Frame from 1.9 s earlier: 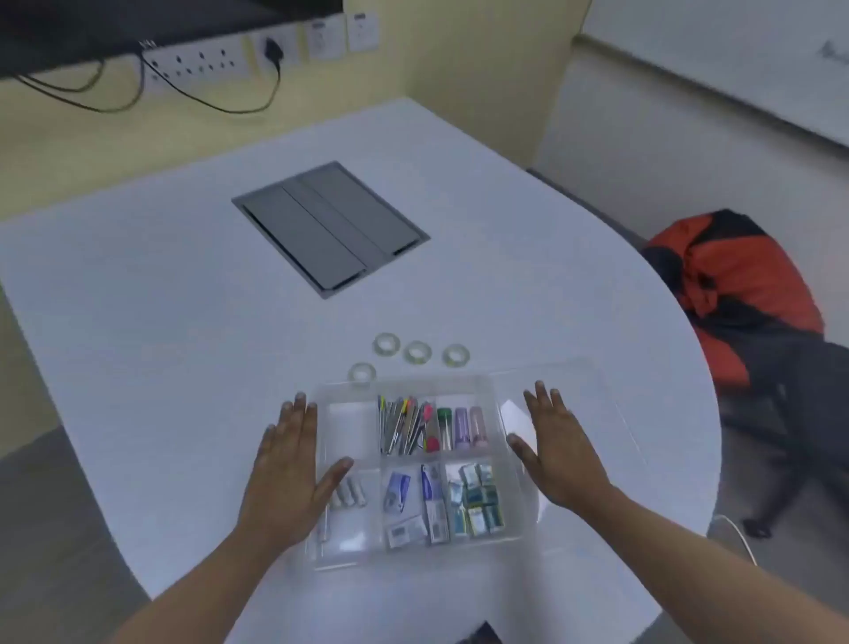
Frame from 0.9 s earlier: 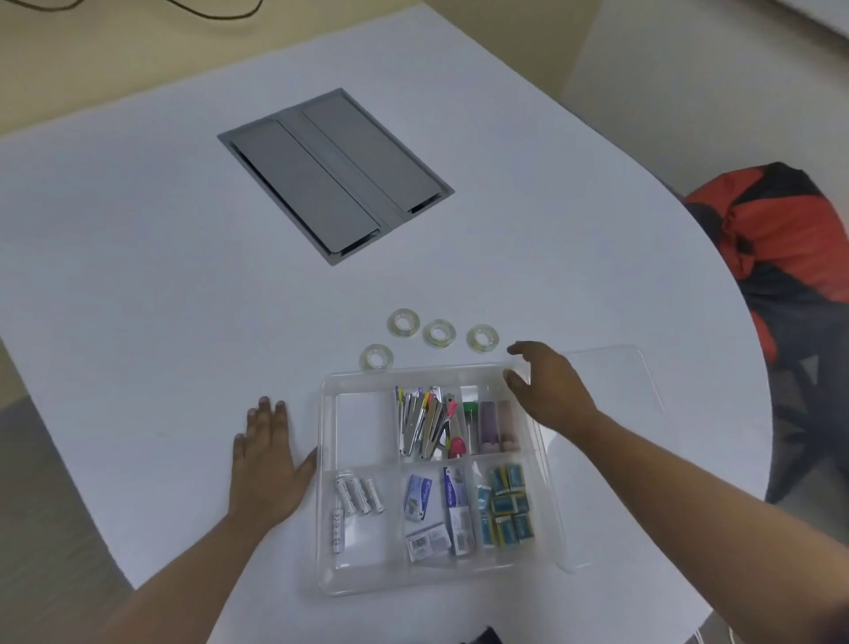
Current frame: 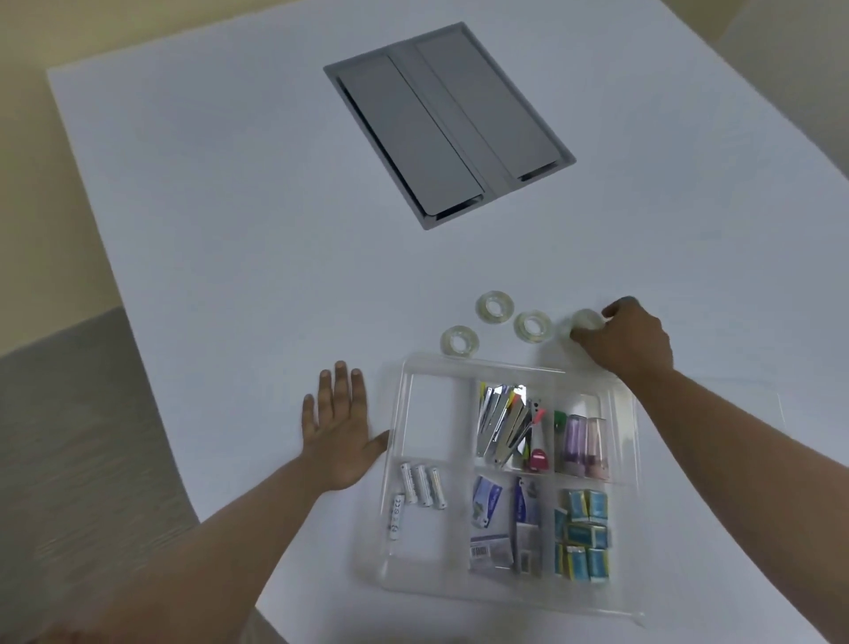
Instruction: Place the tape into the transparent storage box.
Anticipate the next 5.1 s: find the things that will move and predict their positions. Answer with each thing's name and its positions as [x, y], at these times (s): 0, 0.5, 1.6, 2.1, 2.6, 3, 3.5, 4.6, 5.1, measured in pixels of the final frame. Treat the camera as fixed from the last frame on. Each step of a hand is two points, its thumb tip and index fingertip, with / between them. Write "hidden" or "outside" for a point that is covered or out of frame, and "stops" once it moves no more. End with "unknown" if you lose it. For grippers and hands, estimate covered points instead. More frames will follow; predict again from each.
clear tape roll: [586, 325] [450, 407] [447, 425] stops
clear tape roll: [533, 325] [533, 325] [534, 322] [531, 318] [436, 428] [433, 438] stops
clear tape roll: [459, 341] [459, 341] [459, 341] [459, 341] [459, 341] [459, 341] [459, 341] [452, 312] [437, 401]
left hand: [389, 429]/[351, 371] [389, 429]/[350, 370] [389, 428]/[348, 372] [391, 431]/[350, 370] [398, 444]/[354, 370] [395, 443]/[353, 370] [389, 440]/[349, 370] [465, 328]/[447, 301] [444, 429]/[441, 387]
right hand: [573, 330]/[606, 319] [454, 431]/[456, 419] [528, 330]/[547, 300] [519, 333]/[535, 308] [440, 447]/[431, 404] [457, 442]/[453, 405] [514, 415]/[545, 361] [527, 413]/[546, 362] [526, 413]/[546, 363]

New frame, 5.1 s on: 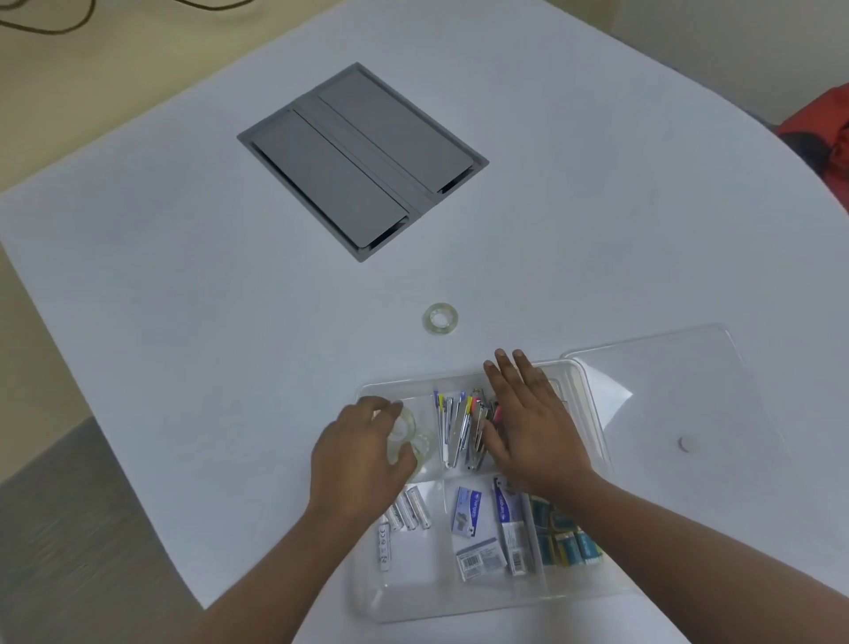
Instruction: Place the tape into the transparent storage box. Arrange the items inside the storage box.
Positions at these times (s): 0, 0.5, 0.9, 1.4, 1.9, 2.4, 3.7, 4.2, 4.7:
clear tape roll: [440, 317] [440, 317] [443, 316] [447, 324] [422, 334] [412, 407] [398, 422] stops
left hand: [406, 450]/[396, 410] [392, 383]/[383, 368] [456, 356]/[449, 311] [441, 337]/[437, 320] [417, 354]/[415, 340] [409, 432]/[409, 414] [352, 483]/[324, 448] [370, 503]/[330, 443] [370, 507]/[332, 444]
right hand: [484, 414]/[492, 362] [484, 415]/[492, 360] [486, 415]/[492, 359] [486, 416]/[492, 359] [486, 416]/[491, 361] [500, 430]/[510, 373] [528, 481]/[541, 454] [432, 455]/[437, 432] [418, 452]/[420, 440]

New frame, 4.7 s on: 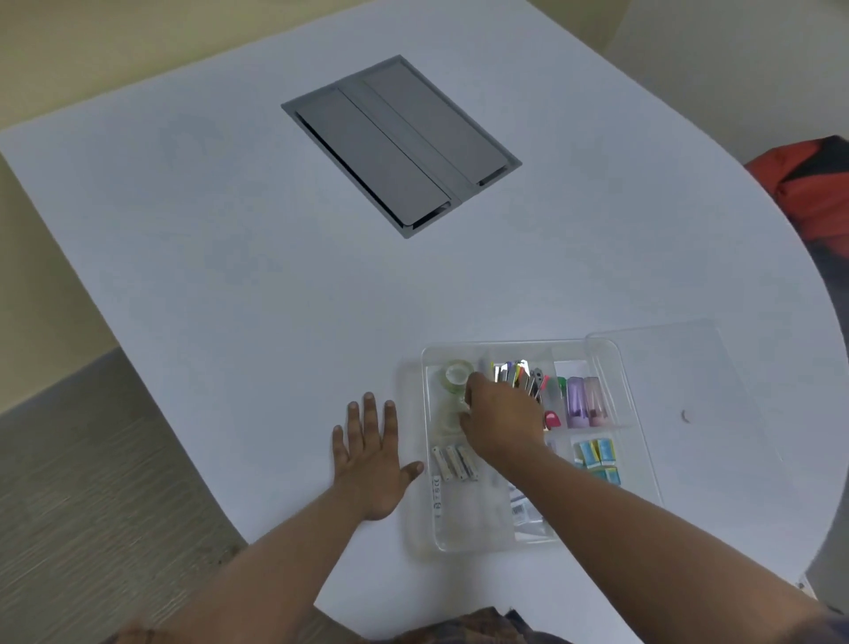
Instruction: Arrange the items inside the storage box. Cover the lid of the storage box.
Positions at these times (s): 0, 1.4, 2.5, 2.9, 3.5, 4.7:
transparent box lid: [686, 416] [686, 416] [686, 416] [686, 416] [687, 423] [724, 314]
left hand: [419, 461]/[384, 401] [418, 460]/[382, 402] [418, 460]/[383, 402] [409, 446]/[380, 399] [654, 490]/[672, 458] [710, 418]/[673, 367]
right hand: [472, 409]/[474, 398] [493, 448]/[466, 422] [491, 392]/[481, 371] [672, 451]/[657, 428] [660, 538]/[656, 481] outside

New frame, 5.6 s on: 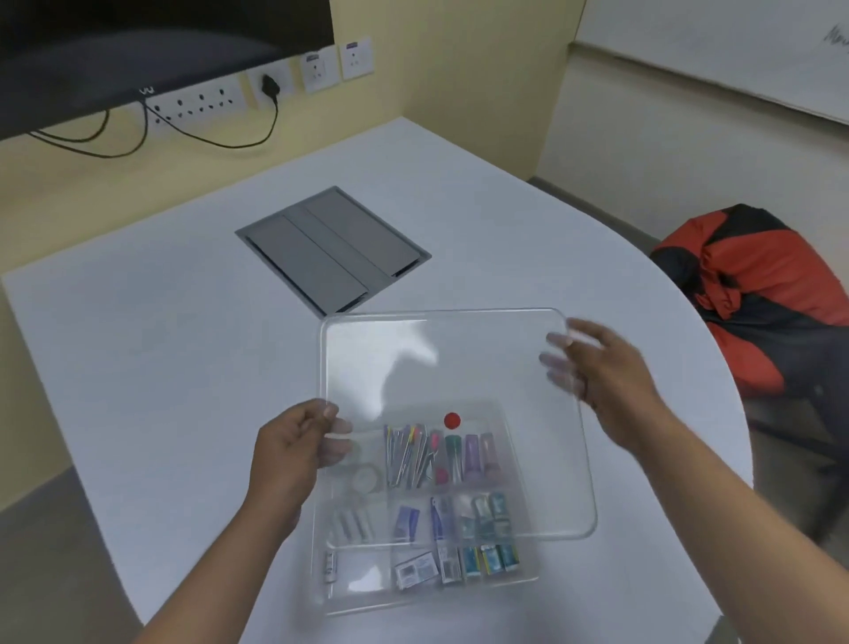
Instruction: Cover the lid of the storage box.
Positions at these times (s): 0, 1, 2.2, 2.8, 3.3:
transparent box lid: [452, 421] [422, 489] [443, 435] stops
transparent compartment storage box: [422, 505] [422, 506] [445, 448] stops
left hand: [329, 408]/[338, 411] [335, 490]/[308, 462] [371, 480]/[357, 379] [362, 524]/[361, 402] [358, 472]/[358, 369]
right hand: [562, 339]/[564, 324] [517, 479]/[520, 465] [504, 474]/[512, 367] [537, 527]/[522, 401] [502, 460]/[514, 359]

